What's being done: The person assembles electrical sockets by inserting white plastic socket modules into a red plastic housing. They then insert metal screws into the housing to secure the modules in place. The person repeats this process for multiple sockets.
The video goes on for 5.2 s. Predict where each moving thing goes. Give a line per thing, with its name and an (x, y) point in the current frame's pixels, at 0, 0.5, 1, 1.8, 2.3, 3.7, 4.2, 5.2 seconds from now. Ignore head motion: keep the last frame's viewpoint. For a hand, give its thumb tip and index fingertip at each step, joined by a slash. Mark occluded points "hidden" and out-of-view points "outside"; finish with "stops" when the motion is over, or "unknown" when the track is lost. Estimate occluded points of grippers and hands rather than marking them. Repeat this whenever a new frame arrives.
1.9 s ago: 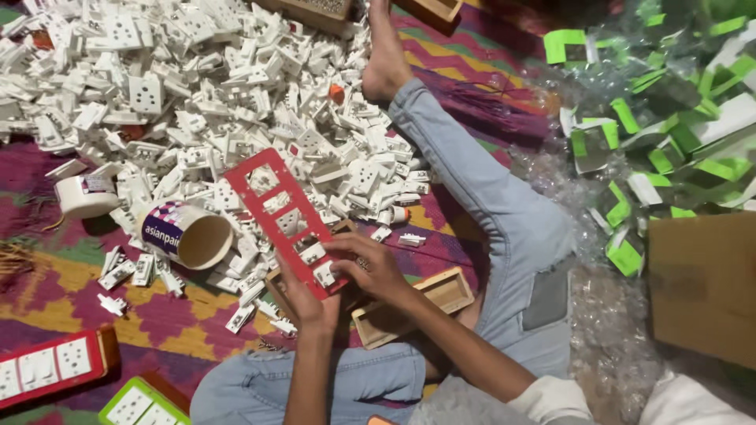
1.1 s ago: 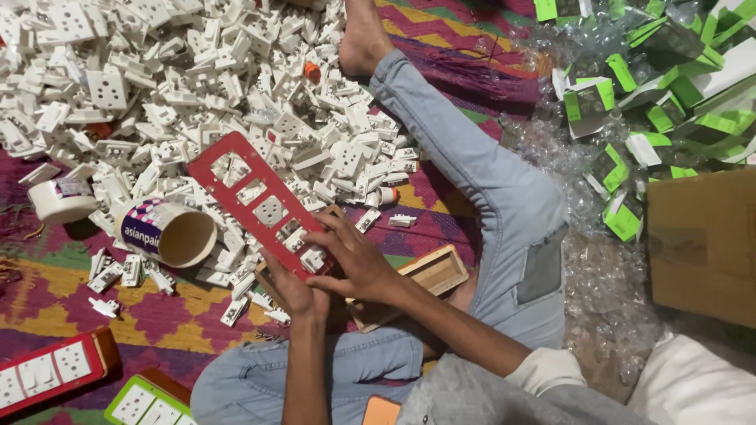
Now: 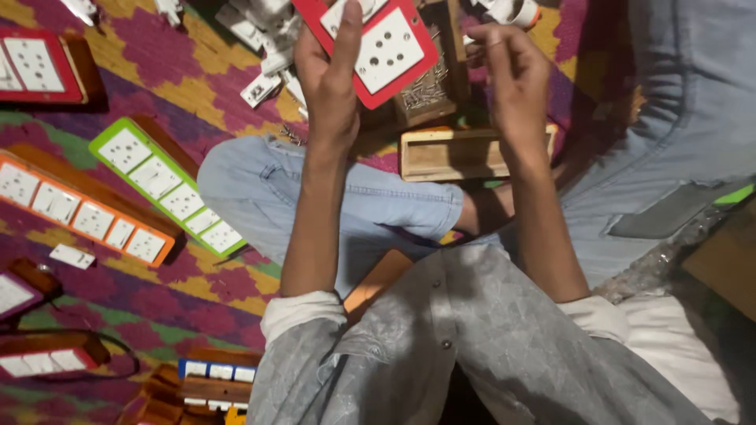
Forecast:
red plastic socket housing plate: (348, 14) (370, 28) (371, 14) (410, 16) (412, 4) (440, 54) (468, 69) (294, 18)
left hand: (351, 14)/(356, 10) (376, 31)/(376, 24) (391, 34)/(389, 4) (428, 51)/(426, 10) (430, 56)/(426, 14) (445, 99)/(481, 30) (463, 132)/(443, 33) outside
right hand: (489, 31)/(470, 31) (444, 74)/(446, 61) (422, 78)/(426, 61) (457, 44)/(464, 34) (450, 49)/(463, 27) (539, 26)/(527, 37) outside/(564, 1) (389, 78)/(381, 47)

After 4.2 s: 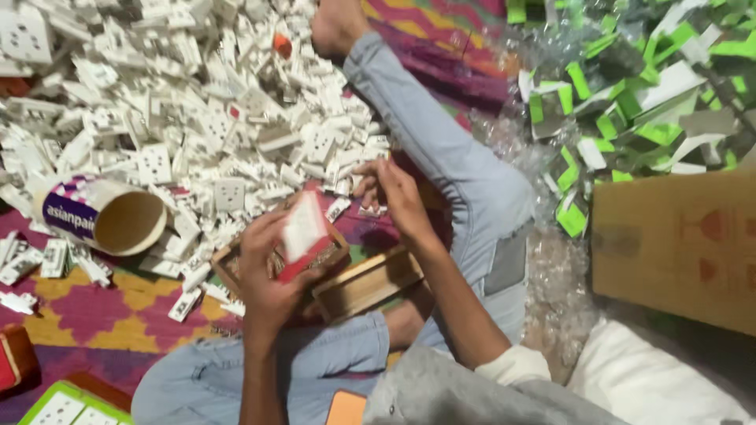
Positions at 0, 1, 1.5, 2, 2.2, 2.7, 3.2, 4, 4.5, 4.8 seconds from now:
red plastic socket housing plate: (305, 234) (187, 248) (189, 256) (215, 287) (242, 301) (313, 244) (144, 294) (306, 225) (319, 227) (316, 228)
left hand: (320, 271)/(280, 222) (113, 260)/(175, 212) (100, 272)/(173, 215) (125, 298)/(203, 241) (167, 311)/(240, 258) (282, 244)/(281, 207) (132, 304)/(121, 271) (257, 215)/(292, 175) (278, 213)/(309, 186) (276, 215)/(308, 189)
right hand: (378, 164)/(355, 177) (284, 255)/(270, 238) (288, 264)/(274, 246) (299, 258)/(286, 252) (297, 267)/(293, 259) (309, 258)/(309, 222) (313, 243)/(317, 232) (376, 171)/(378, 164) (336, 188)/(333, 180) (331, 197)/(328, 184)

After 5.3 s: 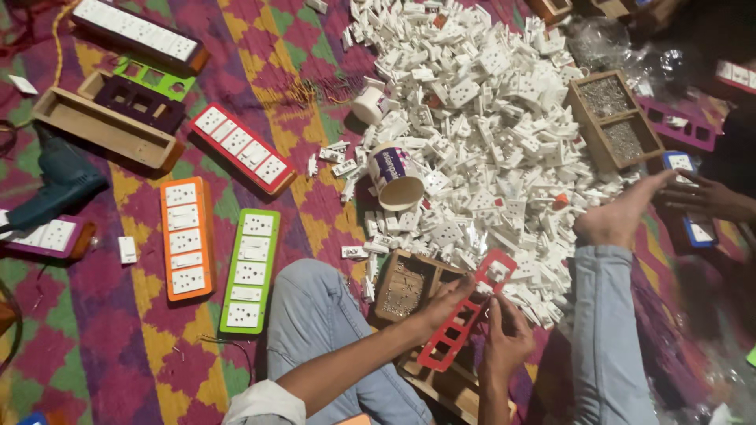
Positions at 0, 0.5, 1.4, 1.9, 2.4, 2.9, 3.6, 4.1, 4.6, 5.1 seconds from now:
red plastic socket housing plate: (468, 311) (467, 312) (469, 317) (464, 315) (465, 312) (460, 306) stops
left hand: (469, 276)/(483, 284) (470, 277)/(488, 292) (470, 270)/(494, 298) (460, 271)/(489, 291) (460, 268)/(489, 282) (451, 265)/(483, 281) (444, 260)/(483, 285) (441, 259)/(479, 285) (444, 262)/(481, 284) (443, 261)/(482, 293)
right hand: (493, 303)/(499, 295) (494, 302)/(498, 296) (497, 305)/(501, 299) (478, 305)/(487, 306) (481, 299)/(490, 304) (475, 297)/(491, 292) (459, 296)/(482, 279) (460, 298)/(482, 281) (460, 298)/(484, 282) (459, 294)/(478, 289)

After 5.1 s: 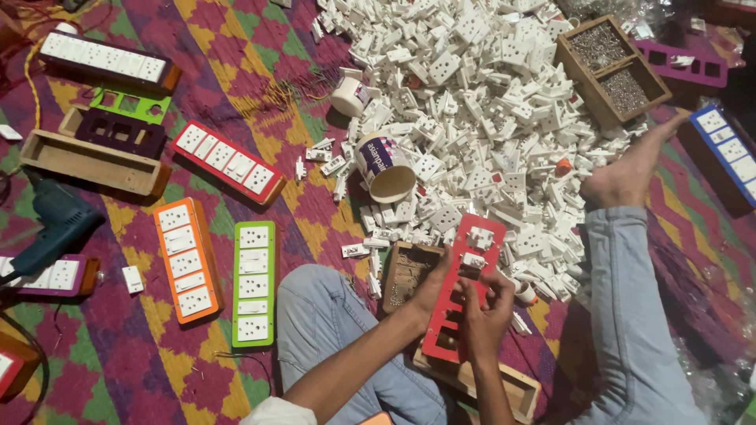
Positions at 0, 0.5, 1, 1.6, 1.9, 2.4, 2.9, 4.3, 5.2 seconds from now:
red plastic socket housing plate: (464, 288) (466, 289) (489, 282) (477, 288) (474, 286) (457, 273) (457, 265) (451, 285) (479, 279)
white switch module: hidden hidden hidden hidden hidden hidden (515, 253) (461, 273) (482, 277)
left hand: (444, 248)/(490, 275) (446, 248)/(485, 264) (455, 262)/(464, 251) (481, 276)/(480, 272) (476, 269)/(472, 261) (460, 260)/(456, 259) (457, 250)/(450, 246) (439, 252)/(446, 245) (480, 281)/(480, 267)
right hand: (464, 279)/(485, 272) (471, 284)/(491, 274) (493, 289)/(501, 277) (495, 300)/(508, 278) (490, 296)/(502, 279) (504, 266)/(524, 256) (516, 260)/(528, 258) (471, 284)/(477, 271) (498, 282)/(503, 268)

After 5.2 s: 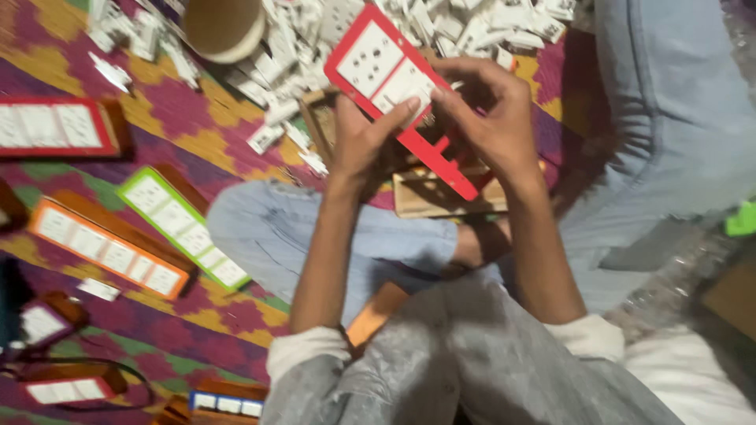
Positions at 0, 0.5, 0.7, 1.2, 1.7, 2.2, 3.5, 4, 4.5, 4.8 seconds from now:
red plastic socket housing plate: (409, 100) (373, 100) (352, 106) (359, 113) (367, 111) (369, 114) (397, 115) (414, 121) stops
white switch module: (411, 97) (341, 83) (305, 88) (327, 91) (364, 95) (369, 101) (388, 105) (405, 108) stops
left hand: (411, 104)/(406, 78) (330, 87)/(309, 55) (291, 83)/(294, 76) (314, 96)/(295, 56) (359, 106)/(355, 84) (373, 111)/(354, 82) (399, 119)/(393, 80) (415, 116)/(412, 85) (415, 110)/(412, 86) (410, 108)/(411, 84)
right hand: (434, 93)/(435, 65) (470, 73)/(475, 63) (408, 121)/(423, 110) (388, 127)/(386, 104) (390, 132)/(397, 118) (470, 62)/(471, 53) (419, 104)/(428, 74) (432, 92)/(442, 71) (435, 94)/(436, 83) (438, 101)/(432, 88)

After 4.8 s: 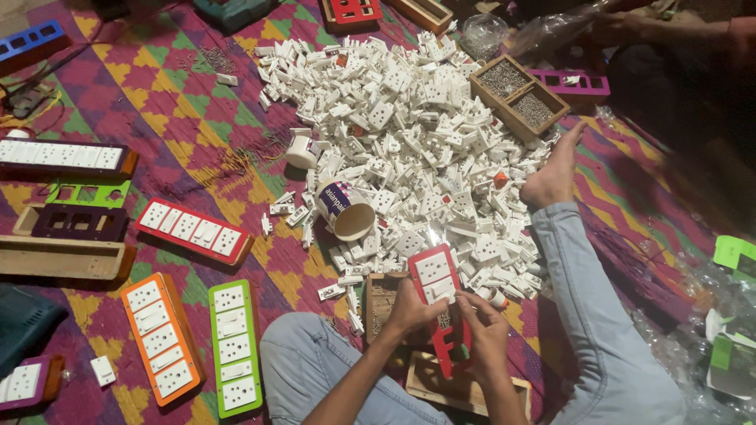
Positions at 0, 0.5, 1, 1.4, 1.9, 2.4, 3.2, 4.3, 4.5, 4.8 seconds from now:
red plastic socket housing plate: (442, 307) (450, 320) (450, 321) (451, 320) (449, 320) (449, 321) (450, 322) (445, 318) stops
white switch module: (441, 295) (448, 306) (449, 305) (451, 305) (449, 307) (450, 308) (445, 301) stops
left hand: (445, 299)/(448, 286) (456, 310)/(452, 295) (454, 311)/(454, 298) (456, 311)/(455, 300) (455, 313)/(456, 299) (456, 314)/(458, 298) (459, 306)/(456, 292) stops
right hand: (462, 301)/(459, 295) (469, 311)/(474, 299) (467, 312)/(473, 301) (469, 310)/(474, 301) (464, 316)/(470, 306) (466, 314)/(468, 310) (476, 314)/(474, 310) (564, 397)/(565, 370) (548, 375)/(555, 342) (516, 395)/(501, 364)

